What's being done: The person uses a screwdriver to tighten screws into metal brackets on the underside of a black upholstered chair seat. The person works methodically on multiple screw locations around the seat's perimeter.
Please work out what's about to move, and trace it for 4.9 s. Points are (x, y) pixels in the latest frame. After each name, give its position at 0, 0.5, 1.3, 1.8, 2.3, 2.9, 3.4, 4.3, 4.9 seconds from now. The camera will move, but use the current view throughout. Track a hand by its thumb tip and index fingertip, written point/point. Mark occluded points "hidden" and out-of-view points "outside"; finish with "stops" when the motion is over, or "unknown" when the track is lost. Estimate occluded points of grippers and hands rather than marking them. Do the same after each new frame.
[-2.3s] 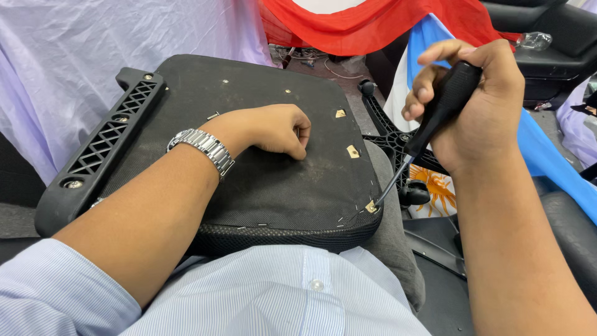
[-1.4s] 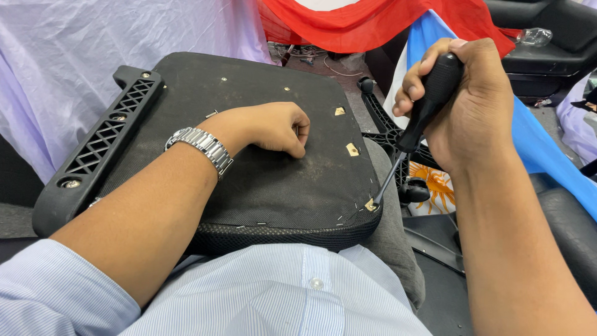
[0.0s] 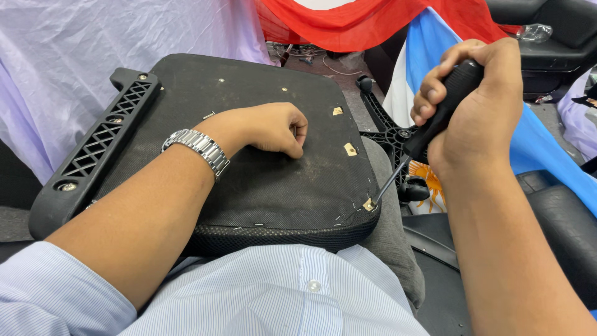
black-handled screwdriver: (425, 133) (413, 132) (423, 137) (424, 135) (418, 135) (410, 139) (415, 136) (433, 139) (430, 141)
right hand: (484, 43)/(451, 67) (450, 41)/(432, 87) (474, 54)/(453, 79) (478, 46)/(458, 68) (453, 69)/(432, 98) (424, 46)/(422, 92) (475, 23)/(439, 88) (487, 54)/(469, 80) (486, 53)/(468, 100)

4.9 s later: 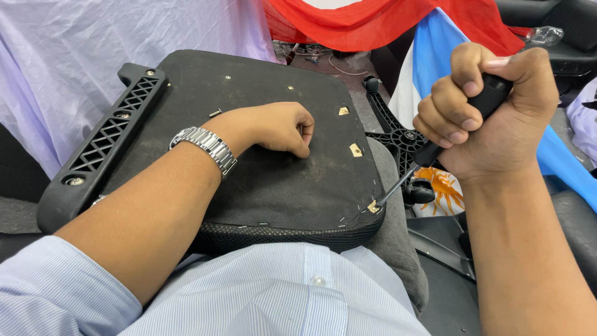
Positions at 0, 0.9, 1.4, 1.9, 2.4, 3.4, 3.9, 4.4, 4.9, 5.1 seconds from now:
black-handled screwdriver: (442, 142) (435, 138) (435, 135) (428, 136) (433, 138) (436, 139) (434, 137) (431, 137) (423, 137) (423, 137)
right hand: (503, 53)/(483, 100) (500, 51)/(467, 83) (483, 46)/(475, 64) (472, 52)/(452, 79) (486, 50)/(461, 81) (489, 48)/(481, 65) (474, 63)/(466, 65) (469, 47)/(458, 67) (453, 64)/(417, 51) (450, 60)/(438, 63)

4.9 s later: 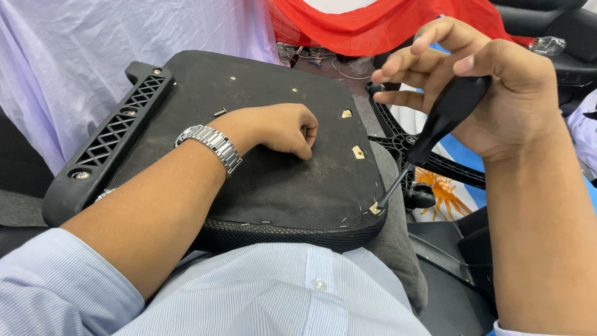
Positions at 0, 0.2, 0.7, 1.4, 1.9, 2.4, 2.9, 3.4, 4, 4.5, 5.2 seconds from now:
left hand: (304, 156)/(299, 150) (304, 157)/(300, 150) (304, 155)/(301, 149) (304, 155)/(300, 149) (304, 156)/(300, 149) (304, 155)/(300, 150) (304, 155)/(300, 149) (305, 157)/(302, 150) (286, 110)/(285, 112) (224, 107)/(235, 105) (354, 117)/(365, 112)
right hand: (461, 67)/(426, 54) (458, 64)/(446, 66) (478, 49)/(461, 70) (447, 55)/(433, 48) (478, 44)/(465, 63) (479, 57)/(449, 57) (470, 52)/(460, 81) (455, 66)/(460, 105) (479, 58)/(467, 97) (454, 55)/(440, 95) (475, 46)/(448, 78)

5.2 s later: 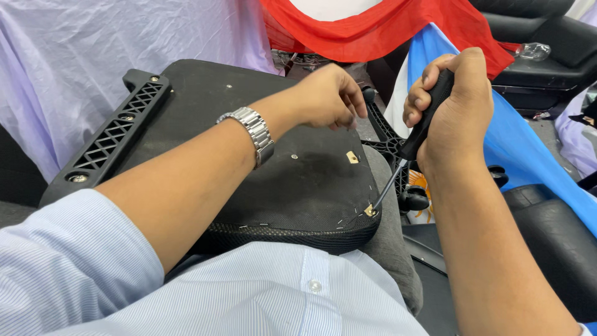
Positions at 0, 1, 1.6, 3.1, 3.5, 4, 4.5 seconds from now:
black-handled screwdriver: (415, 139) (410, 89) (401, 93) (393, 101) (389, 100) (386, 100) (381, 99)
left hand: (348, 122)/(359, 117) (353, 157)/(363, 142) (356, 160)/(366, 142) (350, 159)/(359, 145) (354, 162)/(361, 150) stops
right hand: (458, 55)/(435, 84) (459, 10)/(439, 34) (437, 26)/(422, 43) (436, 27)/(412, 56) (421, 26)/(405, 55) (417, 23)/(398, 53) (412, 30)/(389, 51)

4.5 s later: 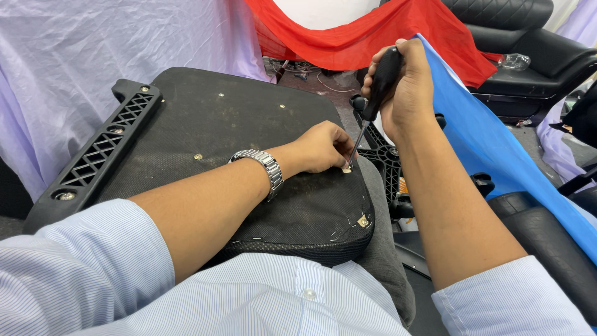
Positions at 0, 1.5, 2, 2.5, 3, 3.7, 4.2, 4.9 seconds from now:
left hand: (346, 165)/(353, 158) (345, 192)/(340, 150) (347, 171)/(342, 162) (347, 169)/(342, 165) (348, 169)/(342, 162) (347, 172)/(338, 155) stops
right hand: (402, 42)/(381, 61) (397, 34)/(374, 53) (384, 39)/(381, 55) (398, 38)/(382, 59) (396, 41)/(384, 59) (393, 46)/(393, 54) (396, 40)/(385, 62) (391, 51)/(388, 61)

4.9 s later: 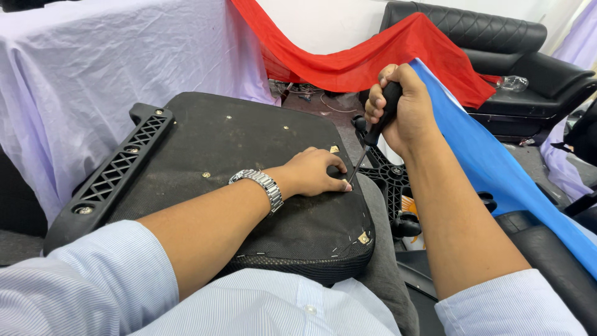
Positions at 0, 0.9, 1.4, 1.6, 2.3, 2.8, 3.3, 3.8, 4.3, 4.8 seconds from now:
right hand: (390, 74)/(388, 83) (398, 74)/(396, 83) (391, 72)/(386, 84) (390, 74)/(389, 84) (394, 71)/(390, 84) (402, 68)/(386, 84) (394, 73)/(387, 84) (399, 70)/(377, 81) (390, 71)/(387, 77) (396, 73)/(381, 84)

